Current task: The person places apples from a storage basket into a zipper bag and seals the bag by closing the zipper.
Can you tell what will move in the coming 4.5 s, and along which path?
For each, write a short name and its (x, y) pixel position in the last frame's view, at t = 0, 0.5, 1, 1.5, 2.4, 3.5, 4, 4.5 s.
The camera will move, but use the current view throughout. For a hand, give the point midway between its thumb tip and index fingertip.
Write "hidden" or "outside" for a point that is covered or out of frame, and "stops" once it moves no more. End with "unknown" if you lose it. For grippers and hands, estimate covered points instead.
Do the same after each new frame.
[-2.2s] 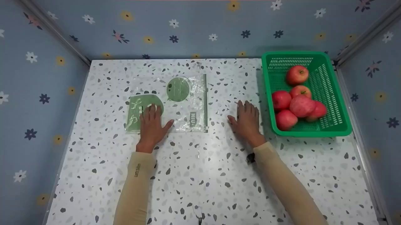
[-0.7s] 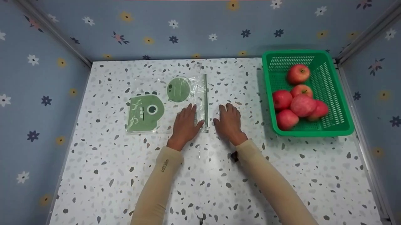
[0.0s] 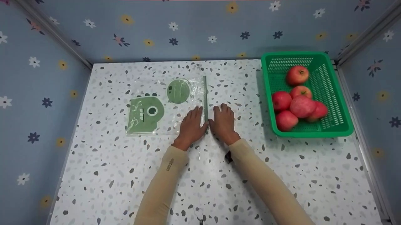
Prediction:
clear zipper bag with green print: (168, 106) (169, 106) (170, 107) (170, 107) (177, 107) (180, 105) stops
left hand: (200, 111) (200, 109) (199, 108) (197, 109) (195, 108) (192, 105) (193, 106) (195, 106)
right hand: (208, 111) (205, 112) (202, 116) (202, 115) (211, 110) (214, 111) (215, 110) (218, 104)

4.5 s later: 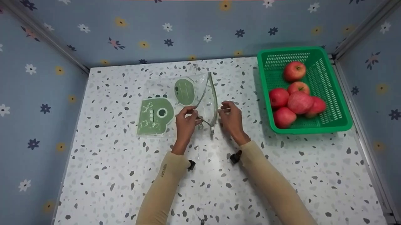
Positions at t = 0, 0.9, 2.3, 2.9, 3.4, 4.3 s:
right hand: (215, 104) (224, 102) (271, 94) (290, 95) (298, 96) (296, 98)

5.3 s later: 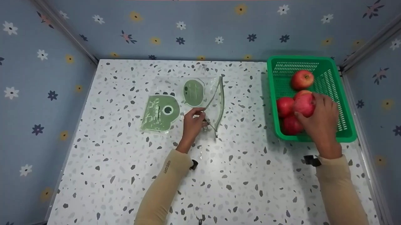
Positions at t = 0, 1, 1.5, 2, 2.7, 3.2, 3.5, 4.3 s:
red apple: (306, 104) (284, 101) (263, 103) (245, 109) (233, 112) (227, 113) (225, 113) (219, 113)
right hand: (299, 100) (275, 97) (255, 101) (237, 107) (225, 110) (220, 110) (217, 110) (213, 109)

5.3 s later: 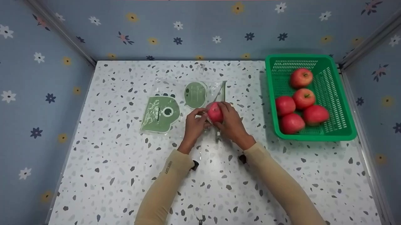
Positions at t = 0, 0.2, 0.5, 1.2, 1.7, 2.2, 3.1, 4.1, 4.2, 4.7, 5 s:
red apple: (216, 112) (213, 110) (210, 109) stops
right hand: (212, 110) (210, 108) (208, 107) (208, 105) (225, 105) (244, 102) (282, 102) (289, 114) (287, 115) (283, 119) (283, 121)

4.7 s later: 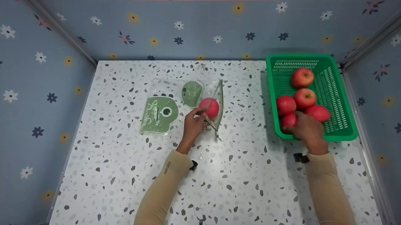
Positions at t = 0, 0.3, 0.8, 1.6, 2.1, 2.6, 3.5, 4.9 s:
red apple: (291, 122) (291, 122) (293, 122) (297, 113) (293, 108) (288, 103) (261, 103) (231, 111)
right hand: (284, 119) (284, 121) (289, 118) (293, 109) (287, 104) (282, 100) (255, 100) (223, 109)

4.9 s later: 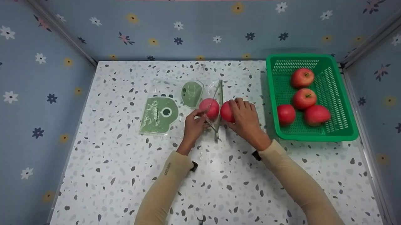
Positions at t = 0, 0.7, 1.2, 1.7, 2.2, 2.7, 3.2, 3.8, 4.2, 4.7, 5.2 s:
red apple: (231, 111) (224, 113) (220, 113) (219, 114) (218, 114) (216, 113) (212, 112) (207, 112) stops
right hand: (223, 110) (218, 110) (213, 110) (211, 111) (210, 109) (209, 109) (209, 110) (206, 111) (205, 109) (219, 109) (238, 105)

